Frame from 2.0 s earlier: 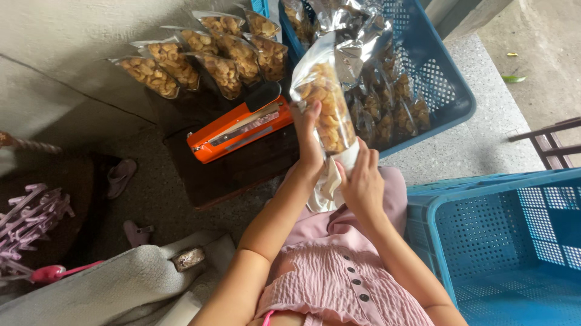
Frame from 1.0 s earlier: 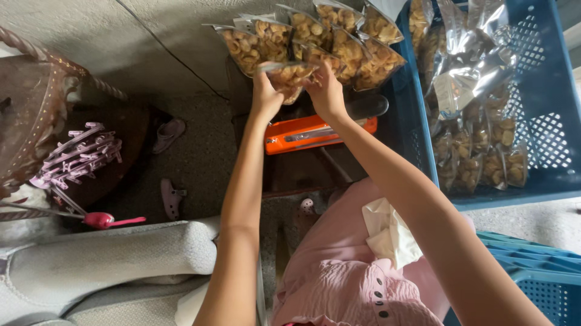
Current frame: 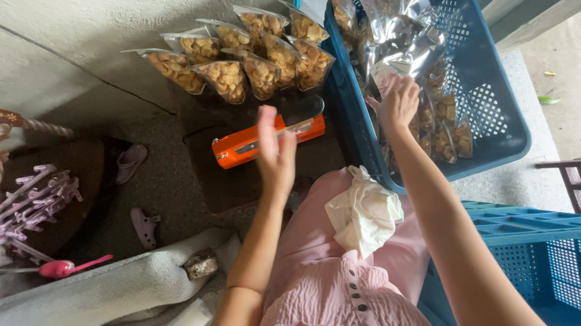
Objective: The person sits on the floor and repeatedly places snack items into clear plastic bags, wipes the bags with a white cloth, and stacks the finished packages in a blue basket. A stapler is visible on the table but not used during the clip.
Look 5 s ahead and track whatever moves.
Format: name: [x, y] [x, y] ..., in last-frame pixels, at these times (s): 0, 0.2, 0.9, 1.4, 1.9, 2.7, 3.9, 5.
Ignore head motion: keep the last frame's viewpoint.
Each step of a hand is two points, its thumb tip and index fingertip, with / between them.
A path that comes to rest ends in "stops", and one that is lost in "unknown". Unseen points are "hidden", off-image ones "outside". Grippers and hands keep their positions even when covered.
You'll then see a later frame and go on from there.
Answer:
clear foil-backed snack pouch: [406, 59] [409, 55] [443, 72] [437, 194] [372, 185] [365, 200] [376, 215] [380, 192]
white cloth: [365, 213] [365, 213] [365, 213] [365, 213] [379, 212] [405, 212] [436, 187] [425, 180]
left hand: [288, 135]/[268, 112] [352, 159]/[354, 133] [367, 147]/[374, 130] [447, 178]/[464, 149] [373, 149]/[380, 142] [359, 158]/[369, 155] [400, 177]/[398, 174] [409, 158]/[401, 157]
right hand: [367, 100]/[397, 80] [371, 94]/[394, 70] [442, 91]/[448, 91] [510, 184]/[509, 185] [355, 251]/[368, 240] [449, 215]/[434, 197] [424, 195]/[424, 184] [415, 177]/[426, 166]

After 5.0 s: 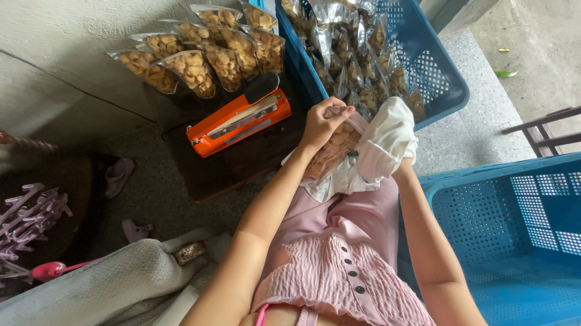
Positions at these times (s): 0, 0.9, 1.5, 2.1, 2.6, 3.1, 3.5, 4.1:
clear foil-backed snack pouch: [336, 148] [320, 157] [335, 157] [333, 153] [333, 166] [334, 159] [336, 158] [325, 164]
white cloth: [385, 143] [363, 143] [377, 139] [381, 138] [374, 142] [382, 144] [397, 147] [383, 145]
left hand: [352, 110]/[347, 112] [339, 115]/[341, 108] [347, 112]/[353, 110] [345, 110]/[356, 109] [348, 117]/[354, 117] [345, 109]/[347, 113] [352, 111]/[352, 122] [347, 119]/[361, 127]
right hand: [371, 136]/[378, 125] [351, 129]/[362, 113] [364, 125]/[361, 109] [369, 124]/[374, 102] [360, 123]/[357, 103] [375, 145]/[372, 132] [377, 151]/[379, 121] [358, 128]/[373, 94]

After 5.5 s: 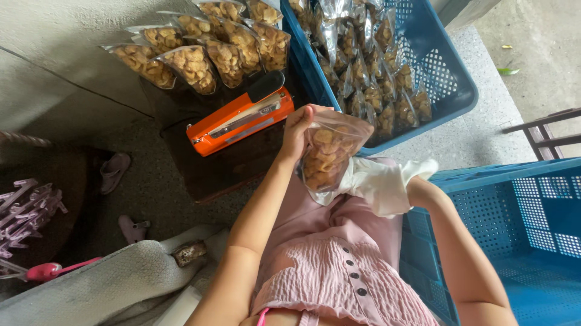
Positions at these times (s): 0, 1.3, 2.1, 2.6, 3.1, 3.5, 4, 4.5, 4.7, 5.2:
clear foil-backed snack pouch: [330, 152] [326, 165] [326, 168] [323, 167] [327, 161] [329, 155] [337, 132] [312, 141] [309, 139] [330, 140]
white cloth: [383, 183] [376, 144] [372, 144] [369, 146] [375, 144] [380, 145] [384, 142] [375, 167] [409, 177] [374, 106]
left hand: [308, 109]/[330, 113] [338, 134]/[337, 125] [328, 133]/[333, 130] [334, 142]/[338, 128] [326, 138]/[326, 125] [316, 126]/[311, 120] [341, 159]/[332, 129] [310, 131]/[312, 115] [288, 127]/[317, 126] [312, 108]/[344, 111]
right hand: [380, 196]/[365, 178] [365, 138]/[367, 125] [364, 141]/[361, 129] [357, 142]/[353, 131] [360, 138]/[354, 128] [374, 137]/[370, 130] [383, 130]/[382, 123] [404, 171]/[391, 161] [442, 183]/[437, 167] [361, 115]/[361, 117]

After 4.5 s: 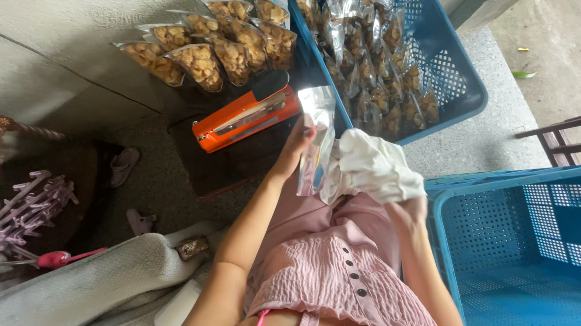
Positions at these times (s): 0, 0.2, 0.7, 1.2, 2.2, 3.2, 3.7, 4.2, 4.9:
clear foil-backed snack pouch: [315, 140] [312, 138] [334, 139] [329, 159] [338, 141] [341, 130] [346, 98] [320, 79] [324, 88]
white cloth: [379, 167] [413, 178] [378, 105] [329, 106] [327, 112] [348, 105] [357, 96] [341, 141] [364, 131]
left hand: [313, 130]/[316, 114] [291, 126]/[320, 125] [315, 107]/[348, 110] [313, 109]/[345, 102] [347, 119]/[340, 94] [336, 120]/[339, 92] [356, 109]/[342, 83] [307, 77]/[311, 72] [310, 84]/[309, 73]
right hand: [409, 171]/[396, 161] [448, 184]/[443, 168] [365, 115]/[365, 116] [333, 139]/[326, 111] [332, 114]/[340, 79] [361, 92]/[353, 77] [354, 106]/[355, 92] [340, 133]/[358, 112] [353, 142]/[357, 126]

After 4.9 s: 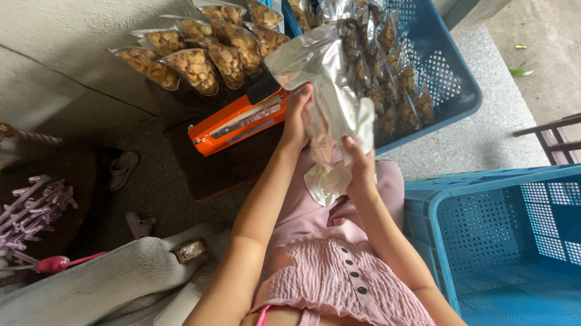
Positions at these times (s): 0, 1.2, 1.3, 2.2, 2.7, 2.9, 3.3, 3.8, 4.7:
clear foil-backed snack pouch: [320, 91] [327, 93] [323, 93] [326, 92] [312, 92] [303, 92] [279, 120] [177, 93] [168, 85]
white cloth: [360, 134] [308, 122] [309, 127] [329, 107] [330, 154] [328, 156] [344, 184] stops
left hand: [305, 87]/[304, 76] [303, 117]/[314, 99] [309, 125]/[312, 105] [301, 118]/[335, 103] [287, 101]/[314, 89] [274, 105]/[304, 91] [273, 141]/[267, 112] [169, 108]/[123, 87] [153, 91]/[121, 81]
right hand: [348, 145]/[352, 129] [305, 121]/[315, 84] [308, 126]/[305, 93] [319, 121]/[359, 85] [317, 161]/[349, 128] [314, 167]/[348, 133] [324, 185]/[326, 156] [190, 103]/[194, 74] [190, 88]/[187, 74]

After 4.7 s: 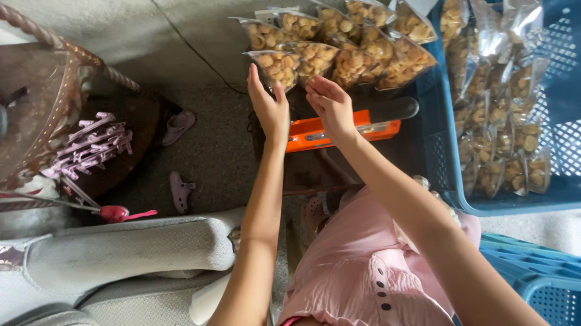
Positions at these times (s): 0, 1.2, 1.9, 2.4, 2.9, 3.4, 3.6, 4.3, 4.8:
clear foil-backed snack pouch: [461, 77] [486, 86] [536, 200] [490, 206] [446, 210] [433, 204] [437, 206] [432, 206] [439, 211]
white cloth: [419, 216] [419, 216] [419, 216] [419, 216] [419, 216] [417, 231] [420, 231] [477, 227] [523, 207]
left hand: [277, 84]/[254, 67] [496, 88]/[489, 94] [552, 197]/[548, 201] [499, 181]/[501, 180] [464, 171]/[447, 174] [448, 166]/[436, 165] [451, 167]/[440, 169] [463, 174]/[454, 177] [474, 172]/[467, 173]
right hand: [315, 93]/[315, 75] [528, 172]/[550, 161] [503, 209]/[573, 219] [483, 226]/[558, 212] [453, 225]/[521, 210] [434, 248]/[439, 244] [424, 255]/[430, 251] [511, 241]/[556, 225] outside

